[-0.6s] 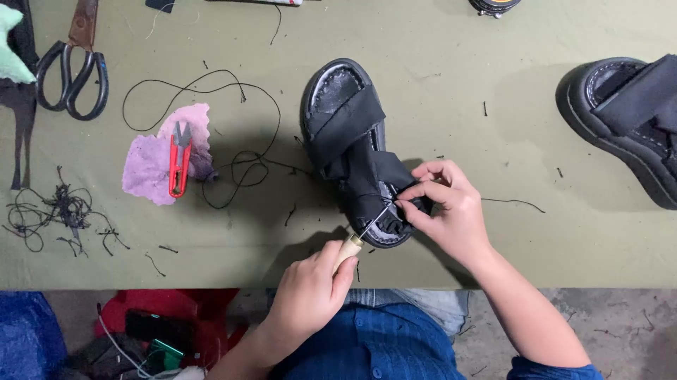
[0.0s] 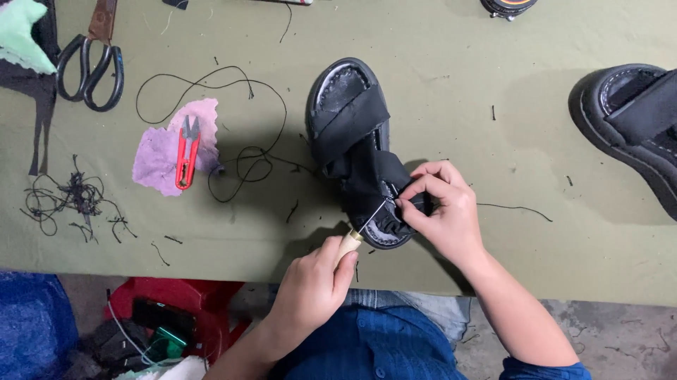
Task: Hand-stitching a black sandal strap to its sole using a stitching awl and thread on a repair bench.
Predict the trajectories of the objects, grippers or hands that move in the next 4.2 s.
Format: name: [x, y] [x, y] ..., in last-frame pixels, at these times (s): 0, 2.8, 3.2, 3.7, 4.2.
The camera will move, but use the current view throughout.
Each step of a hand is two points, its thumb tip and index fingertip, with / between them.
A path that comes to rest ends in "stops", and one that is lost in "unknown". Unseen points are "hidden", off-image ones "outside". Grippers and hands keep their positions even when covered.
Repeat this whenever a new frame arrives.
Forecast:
black strapped sandal: [360, 154] [365, 158] [367, 162] [354, 165] [333, 157]
wooden-handled stitching awl: [353, 239] hidden [438, 137] [412, 141] [185, 153]
long black stitching thread: [257, 158] [249, 273] [265, 163] [249, 163] [211, 210]
left hand: [351, 258]/[345, 250] outside [407, 156]/[430, 132] [381, 150]/[407, 123] [216, 170]/[189, 138]
right hand: [404, 202]/[404, 200] [465, 188]/[459, 177] [427, 216]/[432, 200] [408, 235]/[411, 218] [360, 223]/[400, 199]

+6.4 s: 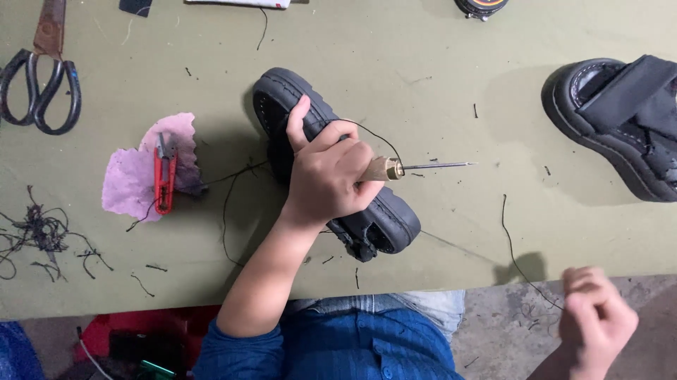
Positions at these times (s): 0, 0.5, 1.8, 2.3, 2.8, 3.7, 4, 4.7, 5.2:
black strapped sandal: [334, 166] [345, 170] [351, 159] [341, 170] [333, 178] [374, 148] stops
wooden-handled stitching awl: [389, 169] [375, 162] [253, 284] [240, 260] [224, 253] [126, 277] outside [22, 64] [237, 111]
long black stitching thread: [518, 269] [513, 222] [271, 208] [263, 209] [259, 210] [277, 238] [247, 274] [225, 261] [279, 179]
left hand: [368, 153]/[355, 174] [373, 156]/[376, 163] [284, 300]/[287, 302] [266, 272]/[269, 280] [255, 265]/[252, 272] [151, 295]/[151, 273] outside/[99, 275] [62, 125]/[79, 84] [253, 127]/[259, 104]
right hand: [565, 291]/[572, 313] [378, 237]/[411, 172] [387, 230]/[435, 184] [384, 237]/[424, 195] [376, 237]/[414, 197] [493, 221]/[499, 198] [501, 252]/[492, 247] [488, 252]/[475, 252] [481, 242]/[467, 247]

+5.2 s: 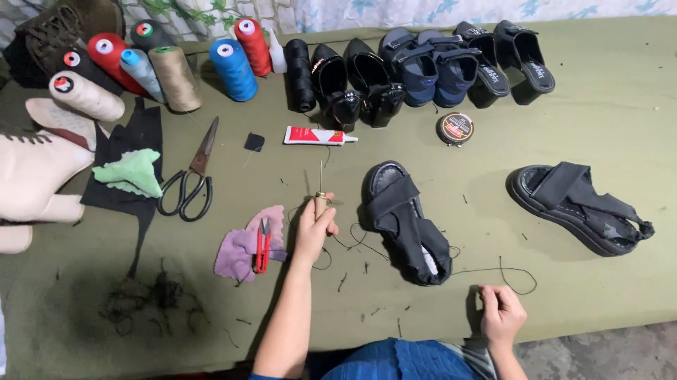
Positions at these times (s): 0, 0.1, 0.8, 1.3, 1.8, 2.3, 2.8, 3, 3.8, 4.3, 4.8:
black strapped sandal: [403, 223] [403, 223] [403, 223] [395, 219] [401, 210] [397, 207] [397, 210] [397, 211] [398, 209] stops
wooden-handled stitching awl: [320, 201] [316, 200] [321, 199] [318, 192] [328, 167] [287, 233] [278, 189] [294, 207] [344, 195] [320, 189] [409, 243]
long black stitching thread: [349, 241] [351, 238] [338, 216] stops
left hand: [331, 209]/[332, 196] [328, 206]/[330, 195] [333, 212]/[334, 189] [334, 206]/[341, 195] [345, 178]/[349, 166] [282, 255]/[284, 213] [288, 196]/[267, 209] [307, 209]/[291, 207] [363, 206]/[361, 207] [340, 194]/[341, 189] [408, 255]/[422, 252]
right hand: [489, 287]/[480, 293] [490, 288]/[480, 294] [440, 224]/[433, 218] [384, 206]/[390, 201] [395, 199]/[400, 180] [438, 172]/[432, 162] [366, 253]/[389, 189] [397, 217]/[403, 185] [401, 197]/[410, 198] [443, 189]/[440, 177] [434, 248]/[448, 217]

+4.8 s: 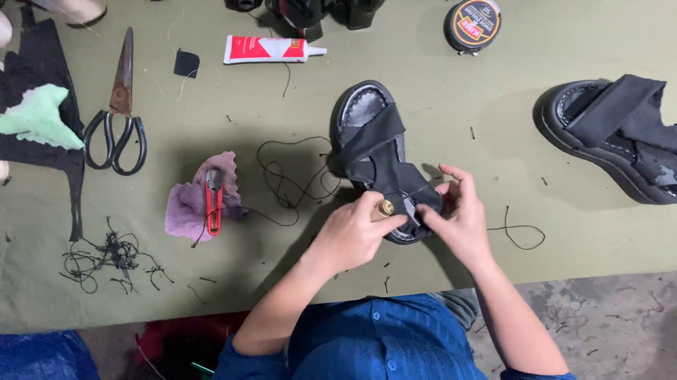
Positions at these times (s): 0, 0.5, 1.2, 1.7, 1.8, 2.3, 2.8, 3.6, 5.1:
black strapped sandal: [381, 161] [380, 164] [361, 170] [351, 169] [351, 170] [345, 178] [339, 179] [333, 179] [331, 181]
wooden-handled stitching awl: [385, 208] [368, 216] [290, 218] [350, 221] [358, 228] [370, 230] [366, 238] [369, 233] [372, 230]
left hand: [381, 224]/[400, 220] [386, 232]/[389, 228] [303, 233]/[277, 199] [349, 242]/[347, 201] [350, 248]/[358, 209] [366, 243]/[366, 214] [360, 252]/[359, 219] [367, 247]/[365, 215] [370, 243]/[367, 214]
right hand: [419, 210]/[443, 169] [430, 193]/[432, 187] [344, 294]/[352, 230] [336, 286]/[337, 239] [336, 285]/[339, 243] [346, 279]/[352, 270] [344, 281]/[343, 269] [355, 268]/[344, 253] [358, 263]/[344, 248]

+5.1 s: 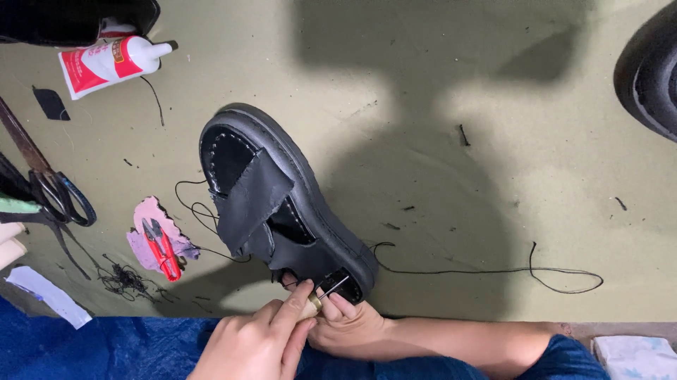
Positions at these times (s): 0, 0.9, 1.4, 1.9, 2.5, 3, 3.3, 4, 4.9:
black strapped sandal: [280, 206] [280, 206] [281, 205] [282, 203] [283, 201] [283, 201] [283, 196] [242, 233] [240, 237]
wooden-handled stitching awl: [312, 303] [314, 303] [310, 300] [313, 297] [319, 296] [329, 287] [331, 286] [298, 298] [291, 304]
long black stitching thread: [201, 213] [201, 213] [201, 213] [201, 213] [201, 213] [201, 213] [201, 213] [201, 213] [327, 326]
left hand: [307, 324]/[307, 279] [308, 323]/[308, 278] [300, 322]/[309, 281] [309, 319]/[313, 282] [314, 318]/[311, 282] [326, 307]/[313, 282] [324, 301]/[312, 287] [298, 311]/[294, 286] [291, 313]/[285, 296]
right hand: [310, 327]/[297, 302] [309, 327]/[299, 303] [307, 327]/[306, 317] [310, 325]/[308, 314] [313, 326]/[313, 319] [329, 321]/[319, 315] [316, 325]/[318, 318] [334, 338]/[311, 299] outside

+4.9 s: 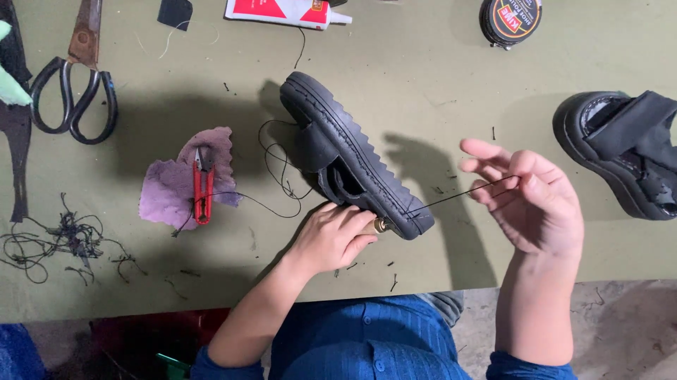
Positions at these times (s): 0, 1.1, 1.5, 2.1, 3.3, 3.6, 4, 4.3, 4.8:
black strapped sandal: [349, 158] [351, 156] [350, 157] [350, 157] [359, 157] [362, 157] [368, 154] stops
wooden-handled stitching awl: [378, 225] [380, 225] [380, 225] [381, 224] [385, 224] [399, 218] [407, 213] stops
long black stitching thread: [465, 192] [441, 201] [441, 203] [442, 202] [446, 197] [451, 191] [449, 187] [448, 181] [450, 181]
left hand: [374, 235]/[372, 218] [376, 237]/[375, 216] [376, 237]/[375, 216] [377, 238]/[376, 216] [385, 236]/[383, 213] [402, 233]/[395, 209] [409, 228]/[400, 204] [408, 222]/[400, 201] [409, 222]/[402, 200]
right hand: [522, 181]/[510, 188] [433, 223]/[438, 214] [430, 229]/[438, 220] [430, 228]/[445, 201] [443, 225]/[445, 216] [460, 206]/[458, 199] [466, 198]/[465, 191] [476, 195]/[467, 188] [472, 196]/[461, 187]

